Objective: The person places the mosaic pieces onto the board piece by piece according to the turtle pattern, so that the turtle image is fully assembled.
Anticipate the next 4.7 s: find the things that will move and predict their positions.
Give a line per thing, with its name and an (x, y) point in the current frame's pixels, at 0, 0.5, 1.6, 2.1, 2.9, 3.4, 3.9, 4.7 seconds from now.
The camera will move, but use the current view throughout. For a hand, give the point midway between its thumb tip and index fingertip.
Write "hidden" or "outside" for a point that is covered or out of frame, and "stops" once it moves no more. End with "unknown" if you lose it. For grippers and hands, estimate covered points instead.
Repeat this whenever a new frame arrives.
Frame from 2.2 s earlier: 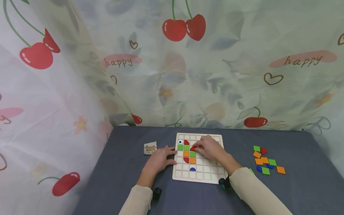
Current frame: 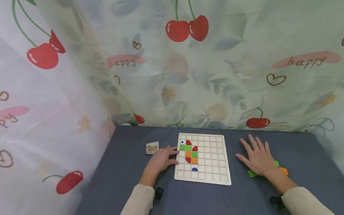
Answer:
green square tile: (259, 149) (259, 149) (257, 150) (249, 146) (229, 144) (211, 148) (202, 147) (201, 148)
right hand: (236, 146) (251, 146) (254, 150) (244, 145) (225, 144) (208, 147) (200, 145) (199, 146)

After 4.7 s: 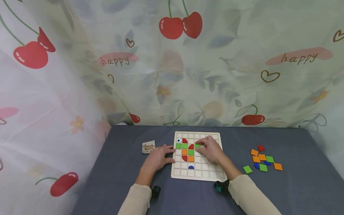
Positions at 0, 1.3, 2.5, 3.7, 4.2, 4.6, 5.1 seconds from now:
orange square tile: (255, 153) (255, 153) (255, 153) (249, 148) (240, 146) (229, 144) (212, 145)
right hand: (195, 144) (215, 147) (248, 149) (245, 149) (237, 145) (226, 144) (210, 144)

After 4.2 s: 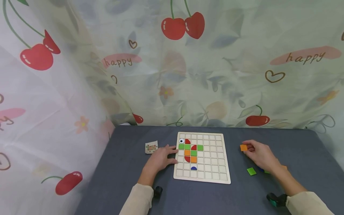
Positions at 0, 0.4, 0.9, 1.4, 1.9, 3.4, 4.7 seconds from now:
orange square tile: (243, 148) (232, 145) (215, 146) (206, 147) stops
right hand: (241, 146) (229, 145) (213, 145) (205, 146) (205, 146) (225, 146) (260, 147)

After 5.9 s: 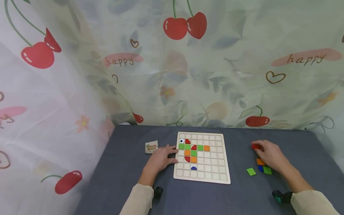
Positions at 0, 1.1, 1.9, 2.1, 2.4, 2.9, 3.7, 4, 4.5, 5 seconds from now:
red quarter-circle tile: (256, 146) (229, 146) (231, 146) (232, 146) (230, 146) (222, 144) (213, 148) stops
right hand: (250, 146) (224, 144) (226, 146) (225, 148) (225, 145) (217, 142) (211, 144) (211, 145) (212, 145) (222, 148)

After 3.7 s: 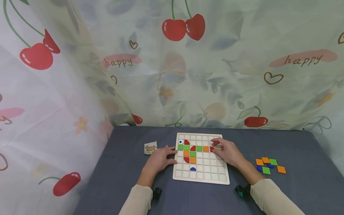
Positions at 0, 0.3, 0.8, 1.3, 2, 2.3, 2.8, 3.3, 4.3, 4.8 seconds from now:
green square tile: (249, 172) (249, 172) (249, 172) (249, 172) (249, 172) (249, 172) (250, 171) (244, 169) (215, 154) (204, 153)
right hand: (210, 144) (210, 146) (211, 146) (221, 148) (245, 158) (246, 162) (245, 170) (239, 168) (211, 154) (201, 152)

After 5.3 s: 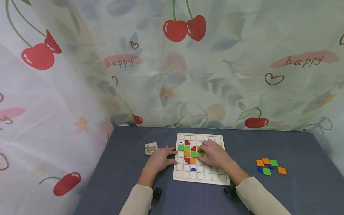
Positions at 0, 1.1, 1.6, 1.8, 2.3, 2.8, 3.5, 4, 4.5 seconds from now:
orange square tile: (260, 162) (260, 162) (260, 162) (260, 162) (260, 162) (260, 162) (259, 162) (246, 157) (230, 154)
right hand: (197, 153) (201, 149) (217, 151) (225, 152) (247, 156) (255, 159) (255, 161) (242, 154) (227, 152)

